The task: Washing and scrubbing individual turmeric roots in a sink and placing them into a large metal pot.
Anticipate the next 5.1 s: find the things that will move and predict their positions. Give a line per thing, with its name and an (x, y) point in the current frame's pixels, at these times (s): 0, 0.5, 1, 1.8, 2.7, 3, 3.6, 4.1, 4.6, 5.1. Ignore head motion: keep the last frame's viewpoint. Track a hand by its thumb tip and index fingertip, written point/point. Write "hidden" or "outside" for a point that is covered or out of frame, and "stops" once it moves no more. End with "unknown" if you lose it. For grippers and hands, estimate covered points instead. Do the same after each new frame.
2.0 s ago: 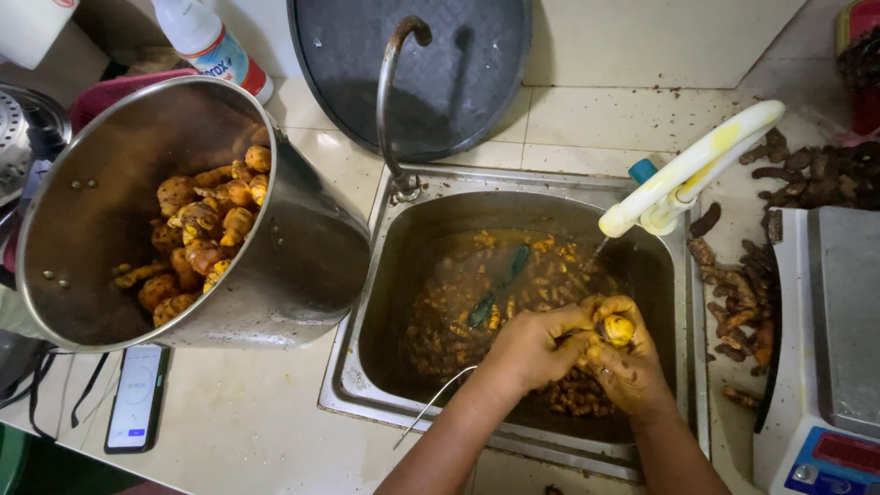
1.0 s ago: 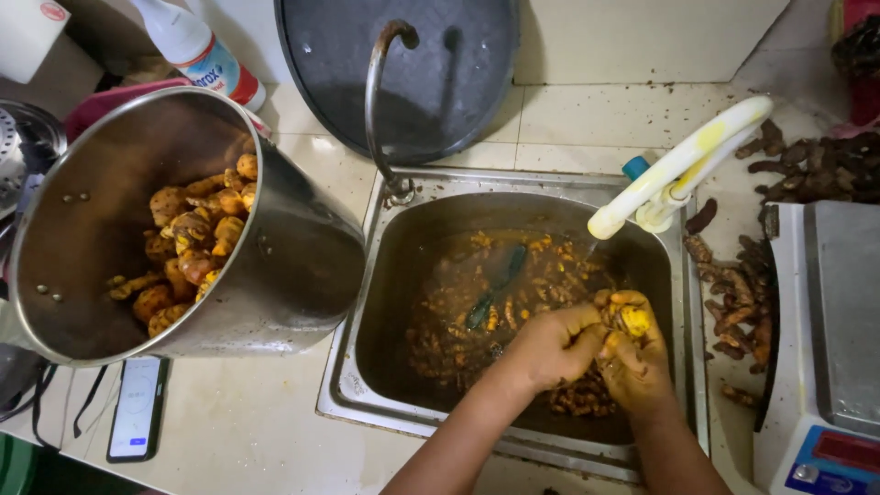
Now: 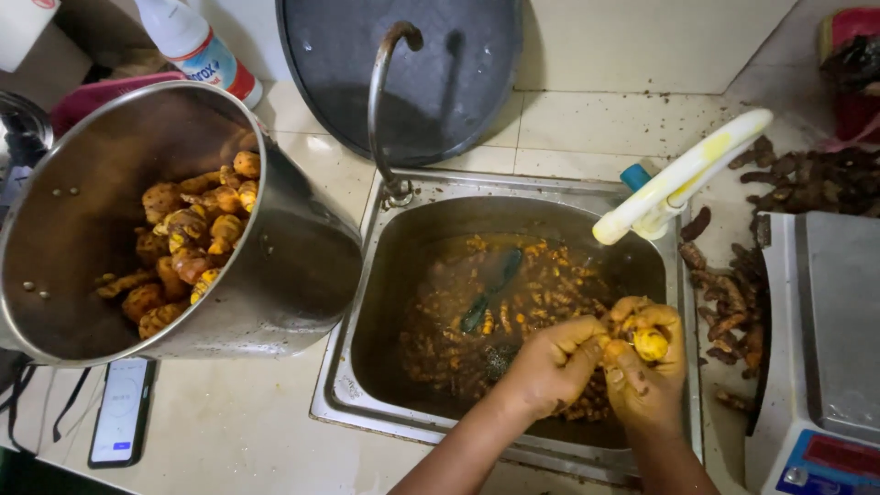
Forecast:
knobby yellow turmeric root: (642, 342) (648, 369) (615, 333) (608, 341) (616, 351) (621, 363) (595, 337) (606, 347) (623, 359) (628, 368)
thin bent metal wire tool: hidden hidden (558, 317) hidden hidden (593, 358) hidden hidden hidden hidden
left hand: (602, 346)/(615, 353) (591, 354)/(609, 359) (554, 328)/(557, 318) (563, 355)/(576, 341) (577, 339)/(565, 357) (578, 358)/(564, 378) (558, 330)/(545, 337) (572, 358)/(554, 379) (582, 366)/(545, 389) (583, 368)/(553, 389)
right hand: (613, 343)/(637, 329) (605, 349)/(644, 355) (644, 342)/(615, 313) (579, 355)/(609, 329) (594, 350)/(605, 324) (586, 368)/(605, 344) (580, 368)/(593, 313) (586, 354)/(594, 334) (597, 367)/(618, 353) (597, 368)/(617, 361)

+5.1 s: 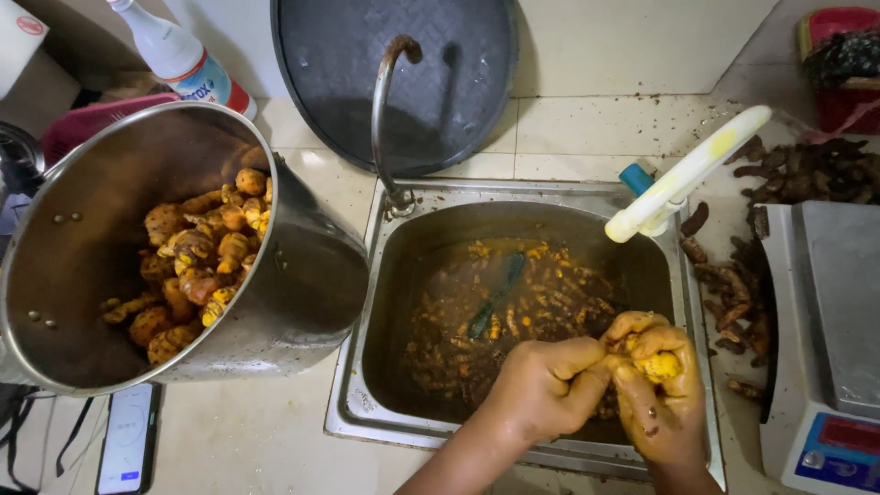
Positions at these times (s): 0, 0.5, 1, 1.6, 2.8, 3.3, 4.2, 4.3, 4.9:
knobby yellow turmeric root: (652, 363) (644, 357) (657, 364) (650, 357) (666, 355) (655, 333) (673, 369) (682, 364) (685, 353)
thin bent metal wire tool: hidden hidden (636, 377) hidden hidden (603, 334) hidden hidden (629, 347)
left hand: (607, 365)/(579, 388) (613, 374)/(592, 398) (623, 376)/(608, 401) (625, 374)/(587, 402) (632, 369)/(619, 394) (591, 344)/(591, 343) (619, 368)/(610, 374) (629, 374)/(635, 369) (624, 354)/(633, 346)
right hand: (621, 364)/(639, 356) (631, 374)/(630, 345) (638, 386)/(644, 358) (636, 373)/(644, 350) (644, 371)/(659, 351) (665, 351)/(649, 313) (632, 374)/(653, 362) (638, 377)/(666, 354) (667, 373)/(679, 315)

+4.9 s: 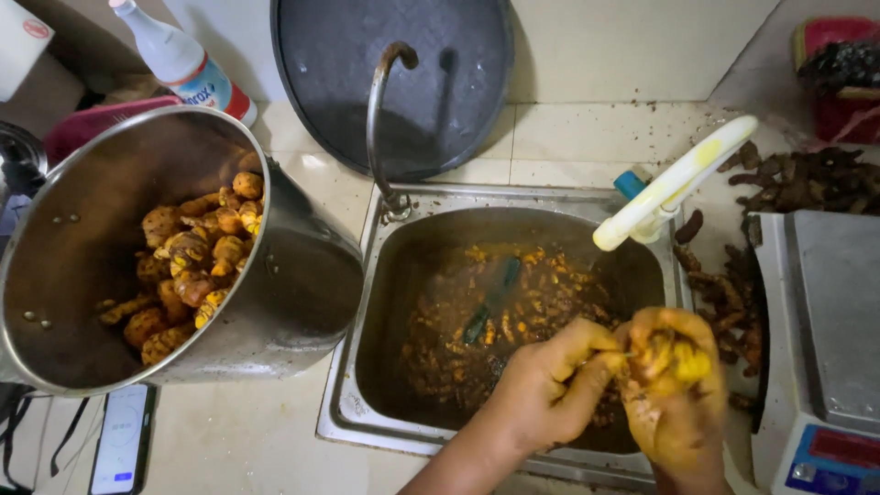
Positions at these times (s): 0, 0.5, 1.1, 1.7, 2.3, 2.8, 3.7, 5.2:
knobby yellow turmeric root: (671, 360) (628, 331) (627, 358) (643, 369) (629, 377) (624, 382) (616, 379) (598, 345)
thin bent metal wire tool: (615, 353) (585, 340) hidden hidden hidden hidden hidden (577, 368)
left hand: (610, 361)/(619, 352) (575, 346)/(578, 339) (581, 380)/(600, 357) (592, 387)/(598, 380) (578, 373)/(579, 376) (569, 375)/(602, 346) (563, 359)/(578, 358) (553, 380)/(570, 373)
right hand: (653, 380)/(666, 322) (633, 338)/(609, 288) (601, 373)/(607, 326) (611, 379)/(620, 343) (592, 384)/(606, 349) (594, 378)/(602, 354) (581, 392)/(589, 344) (585, 382)/(593, 312)

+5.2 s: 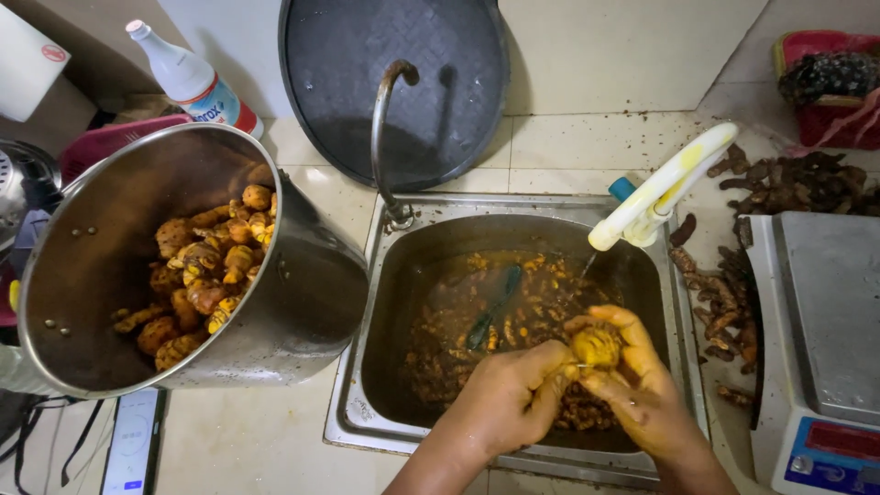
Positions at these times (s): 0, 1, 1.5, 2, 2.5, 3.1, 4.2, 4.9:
knobby yellow turmeric root: (597, 345) (597, 358) (604, 372) (618, 327) (599, 344) (623, 361) (630, 356) (632, 365)
thin bent metal wire tool: (576, 366) (436, 419) (438, 421) (438, 421) (438, 422) hidden hidden hidden
left hand: (554, 378)/(570, 371) (565, 393)/(572, 380) (559, 380)/(563, 371) (536, 356)/(565, 349) (552, 385)/(565, 370) (568, 394)/(595, 372) (575, 371)/(591, 367) (562, 386)/(586, 385)
right hand: (585, 381)/(591, 314) (588, 387)/(580, 326) (576, 381)/(587, 373) (656, 331)/(605, 297) (588, 375)/(592, 325) (599, 380)/(617, 342) (600, 365)/(629, 340) (603, 382)/(622, 331)

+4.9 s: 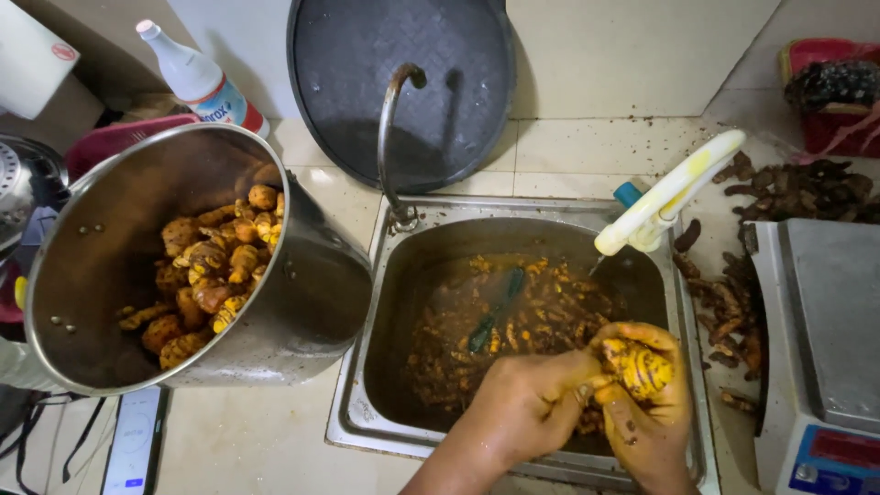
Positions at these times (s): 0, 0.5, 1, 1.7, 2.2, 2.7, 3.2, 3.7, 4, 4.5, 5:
knobby yellow turmeric root: (638, 368) (645, 376) (634, 356) (652, 367) (656, 364) (654, 382) (627, 364) (647, 376) (643, 370) (646, 380) (642, 380)
left hand: (568, 388)/(592, 388) (586, 377)/(604, 371) (568, 362)/(597, 356) (584, 396)/(614, 373) (596, 394)/(622, 396) (587, 387)/(600, 385) (589, 393)/(591, 398) (591, 383)/(605, 379) (603, 384)/(579, 402) (593, 382)/(601, 385) (591, 380)/(606, 373)
right hand: (609, 385)/(628, 334) (610, 371)/(620, 352) (606, 373)/(621, 330) (615, 386)/(643, 354) (620, 392)/(652, 348) (612, 387)/(640, 368) (616, 397)/(611, 329) (618, 378)/(628, 363) (618, 392)/(621, 345) (619, 384)/(625, 361) (619, 382)/(619, 362)

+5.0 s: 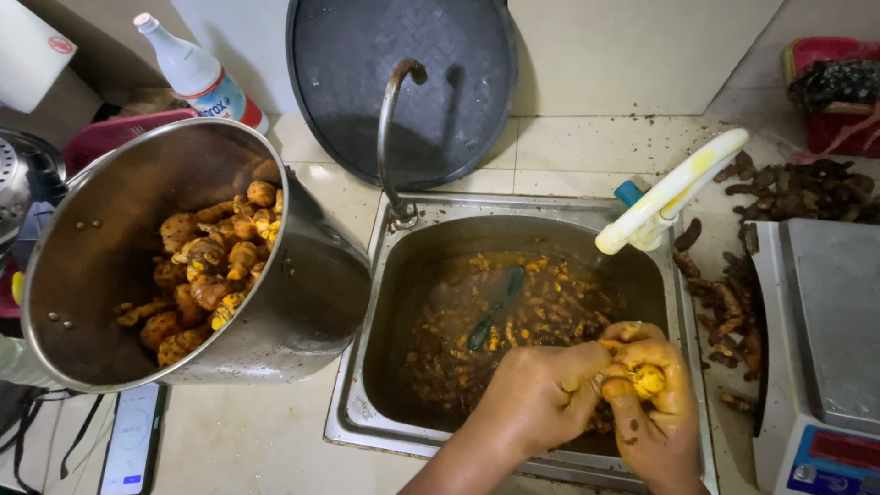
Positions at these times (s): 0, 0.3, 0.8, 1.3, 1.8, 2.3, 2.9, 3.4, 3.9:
knobby yellow turmeric root: (642, 380) (642, 375) (638, 388) (643, 377) (620, 357) (612, 350) (630, 361) stops
thin bent metal wire tool: hidden (460, 417) (456, 414) (452, 412) (448, 409) hidden hidden (626, 378) hidden
left hand: (590, 379)/(606, 373) (595, 385)/(595, 392) (586, 392)/(608, 370) (596, 408)/(592, 407) (569, 360)/(572, 360) (577, 382)/(599, 351) (583, 396)/(606, 386) (583, 396)/(614, 379) (586, 402)/(608, 381)
right hand: (619, 381)/(619, 361) (619, 382)/(627, 355) (613, 392)/(629, 373) (622, 396)/(621, 353) (605, 373)/(610, 321) (615, 366)/(598, 320) (624, 376)/(618, 342) (624, 376)/(626, 339) (626, 374)/(635, 344)

